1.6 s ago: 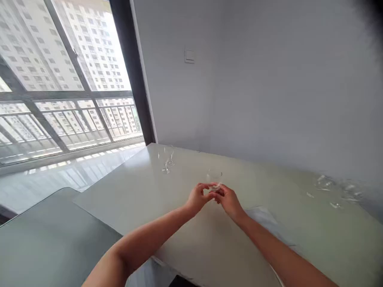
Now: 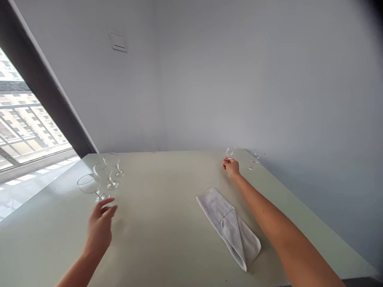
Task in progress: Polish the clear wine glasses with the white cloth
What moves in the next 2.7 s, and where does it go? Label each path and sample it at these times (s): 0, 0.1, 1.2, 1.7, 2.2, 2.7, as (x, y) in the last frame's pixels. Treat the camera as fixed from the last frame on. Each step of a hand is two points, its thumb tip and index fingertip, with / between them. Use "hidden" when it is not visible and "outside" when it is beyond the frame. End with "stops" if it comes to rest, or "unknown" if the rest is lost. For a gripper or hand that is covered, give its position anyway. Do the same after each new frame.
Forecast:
clear wine glass: (229, 155) (218, 155) (68, 213) (72, 210) (76, 207) (76, 207)
clear wine glass: (256, 159) (256, 159) (256, 159) (256, 159) (234, 158) (134, 224)
left hand: (117, 205)/(115, 200) (128, 200)/(128, 196) (85, 215)/(85, 213) unknown
right hand: (222, 160)/(223, 159) (213, 163)/(214, 161) (229, 181)/(229, 179) (253, 167)/(257, 162) (226, 164)/(228, 164) (136, 242)/(139, 216)

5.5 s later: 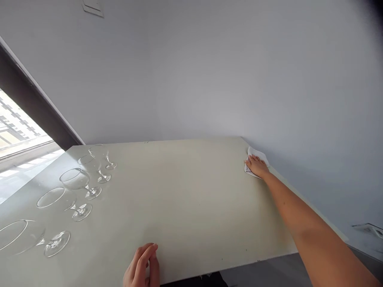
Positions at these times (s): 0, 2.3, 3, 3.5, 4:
clear wine glass: (103, 157) (102, 157) (161, 165) (162, 171) (170, 177)
white cloth: (256, 161) (205, 183) (205, 190) (204, 200) (176, 202)
left hand: (154, 255)/(158, 249) (114, 153)/(110, 155) (163, 173)/(161, 171) (161, 178)/(160, 176) (165, 181)/(166, 173)
right hand: (247, 160)/(250, 156) (200, 188)/(196, 179) (197, 184)/(196, 183) (208, 181)/(208, 181) (172, 191)/(168, 178)

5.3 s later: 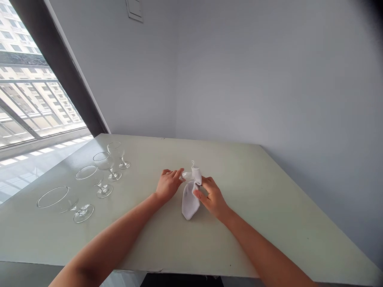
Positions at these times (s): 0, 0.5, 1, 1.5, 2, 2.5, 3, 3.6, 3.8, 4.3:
clear wine glass: (190, 175) (192, 183) (196, 183) (198, 181) (197, 184) (196, 187) (196, 185) (192, 178) (193, 178) (198, 176)
white cloth: (191, 195) (189, 198) (194, 194) (195, 193) (198, 198) (196, 202) (197, 195) (219, 164) (195, 183) (201, 178)
left hand: (182, 178)/(183, 171) (184, 183)/(189, 175) (189, 187)/(192, 177) (191, 186)/(192, 178) (190, 188)/(190, 185) (189, 190)/(189, 190) (190, 190)/(186, 191) (187, 187)/(187, 190) (187, 191)/(185, 196) (192, 186)/(191, 186)
right hand: (197, 189)/(193, 184) (195, 201)/(187, 186) (200, 191)/(199, 192) (203, 187)/(199, 190) (201, 189)/(198, 189) (200, 197)/(195, 192) (201, 198)/(195, 196) (213, 180)/(208, 171) (196, 193)/(191, 183) (207, 174)/(202, 175)

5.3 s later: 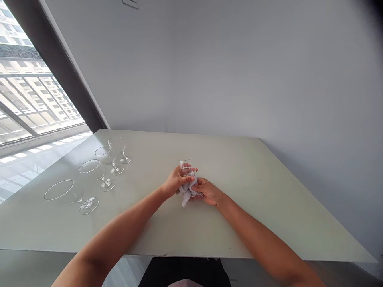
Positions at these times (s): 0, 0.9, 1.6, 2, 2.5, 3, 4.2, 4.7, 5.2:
clear wine glass: (186, 169) (182, 166) (187, 167) (182, 169) (175, 160) (201, 155) (258, 144) stops
white cloth: (189, 190) (192, 182) (196, 189) (193, 187) (189, 211) stops
left hand: (194, 177)/(191, 167) (188, 168)/(187, 166) (192, 170)/(184, 164) (193, 174)/(185, 166) (185, 167)/(177, 159) (190, 173)/(182, 162) (160, 160)/(151, 156) unknown
right hand: (192, 185)/(189, 186) (194, 188)/(189, 194) (201, 173)/(194, 173) (201, 172)/(192, 174) (195, 177)/(194, 172) (201, 163)/(200, 161) (255, 158)/(258, 157) (241, 166)/(241, 169) (185, 191)/(189, 196)

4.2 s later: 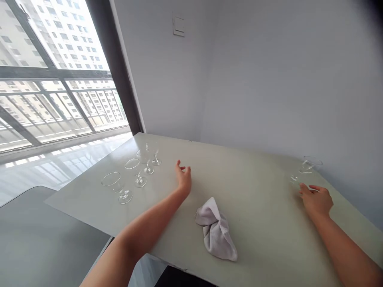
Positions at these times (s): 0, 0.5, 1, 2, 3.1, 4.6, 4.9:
clear wine glass: (153, 155) (153, 155) (156, 152) (219, 171) (224, 175) (250, 167) (240, 176)
white cloth: (215, 230) (215, 230) (214, 226) (237, 179) (217, 189) (237, 178) (224, 190)
right hand: (301, 184)/(306, 183) (283, 192)/(282, 195) (214, 206)/(217, 212) (242, 169)/(237, 164) (225, 183)/(217, 178) (250, 173)/(240, 167) (235, 193)/(224, 182)

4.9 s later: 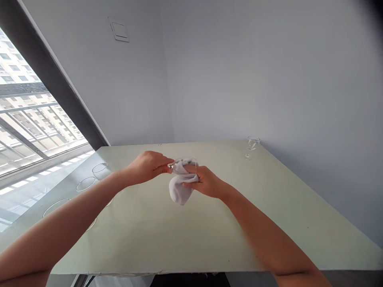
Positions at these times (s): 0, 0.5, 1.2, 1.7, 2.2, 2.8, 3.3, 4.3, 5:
clear wine glass: (184, 167) (177, 175) (195, 181) (189, 160) (181, 155) (182, 159) (180, 164) (186, 165) (171, 162)
white cloth: (182, 183) (201, 162) (191, 171) (196, 155) (187, 161) (184, 179) (185, 182) (193, 198) (181, 182)
left hand: (171, 168)/(171, 169) (172, 174)/(178, 186) (184, 185)/(185, 184) (188, 169)/(186, 158) (178, 163)/(182, 158) (184, 165)/(183, 158) (186, 169)/(179, 157) (190, 178)/(184, 159) (178, 164)/(176, 162)
right hand: (186, 183)/(177, 176) (211, 167)/(198, 171) (194, 168)/(195, 178) (197, 160)/(191, 150) (191, 171)/(189, 157) (184, 172)/(182, 174) (185, 170)/(184, 172) (185, 177)/(187, 180) (185, 180)/(181, 184)

